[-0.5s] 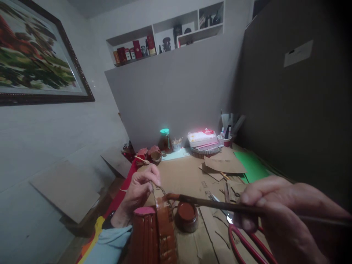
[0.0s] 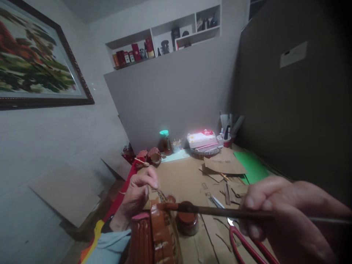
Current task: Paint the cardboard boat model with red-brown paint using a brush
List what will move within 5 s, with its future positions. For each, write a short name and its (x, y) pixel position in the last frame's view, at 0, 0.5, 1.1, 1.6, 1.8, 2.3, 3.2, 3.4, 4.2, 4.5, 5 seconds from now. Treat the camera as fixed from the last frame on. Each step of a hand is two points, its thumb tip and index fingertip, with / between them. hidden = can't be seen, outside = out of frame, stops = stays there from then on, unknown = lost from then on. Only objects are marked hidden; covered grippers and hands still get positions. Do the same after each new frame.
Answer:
cardboard boat model: (155, 233) (155, 236) (136, 226) (138, 172) (141, 156) (157, 168) (172, 174) stops
long dark paintbrush: (253, 215) (257, 216) (273, 187) (277, 178) (281, 178) (297, 179) (279, 175) (285, 175) (313, 177) (317, 177) (310, 177)
left hand: (151, 189)/(155, 188) (153, 186)/(155, 183) (131, 171)/(132, 170) (121, 151)/(126, 146) (125, 144)/(131, 138) (170, 171)/(170, 179) (182, 202)/(185, 203) (178, 197)/(187, 199) (175, 186)/(176, 188) (172, 186)/(174, 187) (169, 185)/(170, 188)
right hand: (264, 200)/(271, 231) (271, 200)/(272, 226) (301, 170)/(314, 194) (285, 162)/(285, 182) (276, 161)/(274, 177) (271, 160)/(270, 175) (274, 160)/(278, 175) unknown

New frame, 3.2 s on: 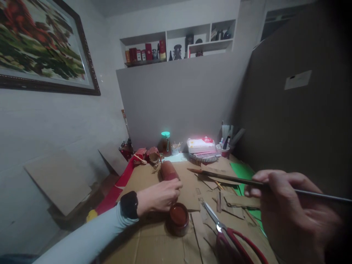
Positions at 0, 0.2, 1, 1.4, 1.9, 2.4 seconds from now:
long dark paintbrush: (269, 187) (275, 188) (299, 192) (302, 193) (296, 192) (282, 195)
left hand: (175, 202)/(177, 204) (172, 197)/(181, 201) (170, 186)/(171, 189) (168, 186)/(168, 187) (165, 184)/(165, 188) (164, 174)/(166, 177)

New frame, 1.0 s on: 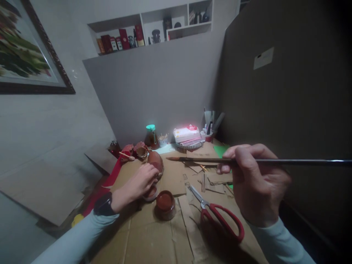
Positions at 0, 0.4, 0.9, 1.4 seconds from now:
long dark paintbrush: (256, 161) (258, 161) (255, 162) (245, 166)
left hand: (156, 178)/(158, 180) (154, 178)/(156, 179) (151, 177)/(152, 180) (149, 167)/(151, 169)
right hand: (234, 148)/(235, 161) (236, 148)/(236, 162) (231, 150)/(230, 163) (222, 155)/(219, 168)

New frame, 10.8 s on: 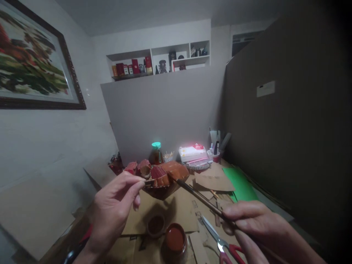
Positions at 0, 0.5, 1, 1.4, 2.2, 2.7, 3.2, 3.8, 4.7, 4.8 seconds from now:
cardboard boat model: (167, 179) (165, 175) (161, 173) (161, 176) (158, 180) (148, 177) stops
long dark paintbrush: hidden (242, 221) (255, 217) (246, 222) (218, 202) (198, 187) (190, 189) (187, 200) (187, 206) (201, 198)
left hand: (143, 181)/(145, 185) (143, 183)/(147, 183) (134, 176)/(136, 179) (132, 176)/(133, 178) (141, 176)/(142, 182) (133, 173)/(135, 179) (131, 173)/(134, 179) (132, 172)/(134, 178) (132, 172)/(133, 177) (136, 174)/(138, 181)

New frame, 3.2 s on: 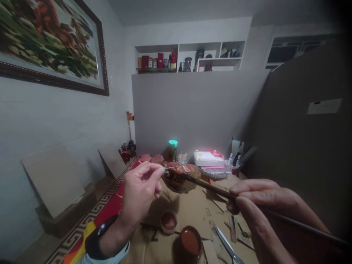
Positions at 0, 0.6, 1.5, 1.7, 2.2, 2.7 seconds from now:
cardboard boat model: (182, 177) (181, 177) (179, 177) (178, 177) (187, 186) hidden
long dark paintbrush: (247, 204) (244, 214) (243, 221) (257, 216) (303, 225) (307, 236)
left hand: (164, 168)/(165, 174) (165, 167)/(165, 173) (164, 166)/(164, 171) (166, 169)/(167, 176) (182, 197)/(189, 201) unknown
right hand: (239, 197)/(243, 207) (234, 206)/(239, 216) (232, 212)/(240, 229) (253, 214)/(259, 223) (284, 213)/(289, 223) (279, 219)/(283, 231)

